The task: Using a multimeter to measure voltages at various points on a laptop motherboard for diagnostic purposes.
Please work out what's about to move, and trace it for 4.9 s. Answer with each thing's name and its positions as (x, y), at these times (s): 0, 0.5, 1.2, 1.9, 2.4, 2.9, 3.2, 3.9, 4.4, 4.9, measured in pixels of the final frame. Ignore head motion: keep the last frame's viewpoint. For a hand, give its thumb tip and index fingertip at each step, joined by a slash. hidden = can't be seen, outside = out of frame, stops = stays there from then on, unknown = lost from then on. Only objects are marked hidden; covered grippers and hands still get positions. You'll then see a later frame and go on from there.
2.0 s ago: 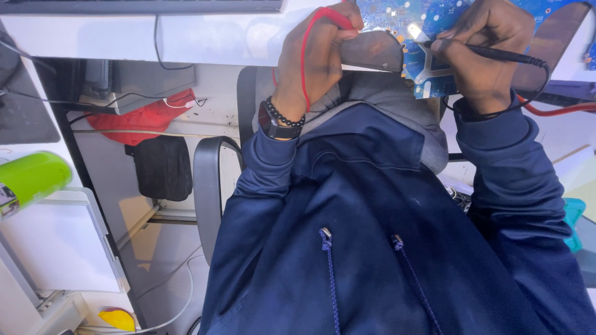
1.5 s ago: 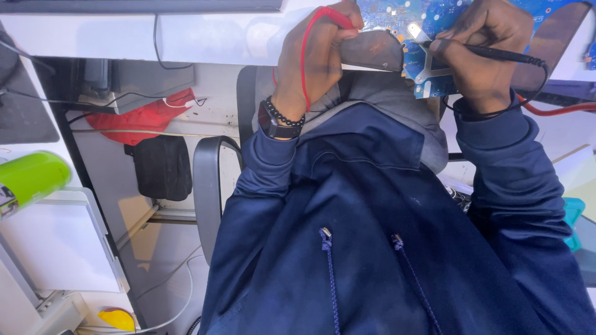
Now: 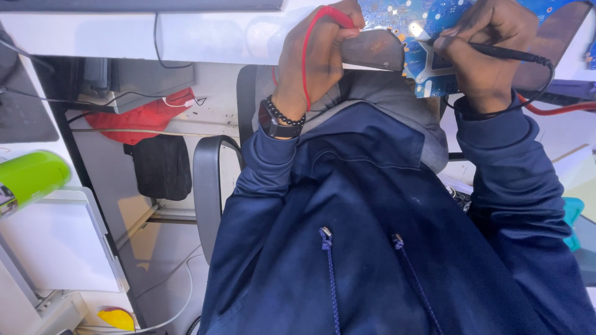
black multimeter probe: (482, 49) (482, 49) (484, 49) (484, 48) (485, 47) (485, 47) (488, 47) (477, 86) (476, 82) (474, 80)
right hand: (438, 32)/(459, 44) (436, 30)/(456, 42) (437, 30)/(458, 42) (438, 31)/(458, 43) (438, 31)/(461, 42) (439, 32)/(460, 42) (439, 31)/(463, 40) (444, 67)/(458, 72) (444, 62)/(457, 68) (442, 59)/(456, 67)

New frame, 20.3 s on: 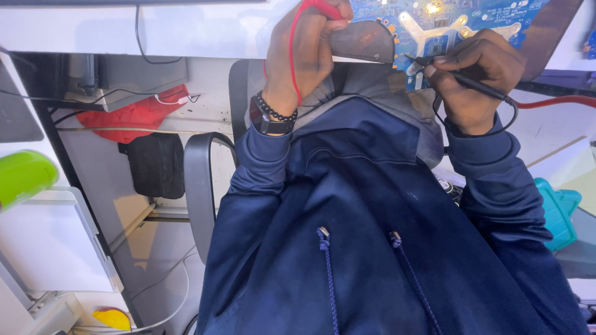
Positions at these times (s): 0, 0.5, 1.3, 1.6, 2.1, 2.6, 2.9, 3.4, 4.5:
left hand: (317, 30)/(338, 23) (319, 26)/(338, 23) (322, 24)/(339, 23) (320, 24)/(337, 23) (321, 24)/(338, 23) (320, 24)/(338, 24) (320, 27)/(338, 24) (315, 28)/(339, 23) (324, 20)/(341, 22)

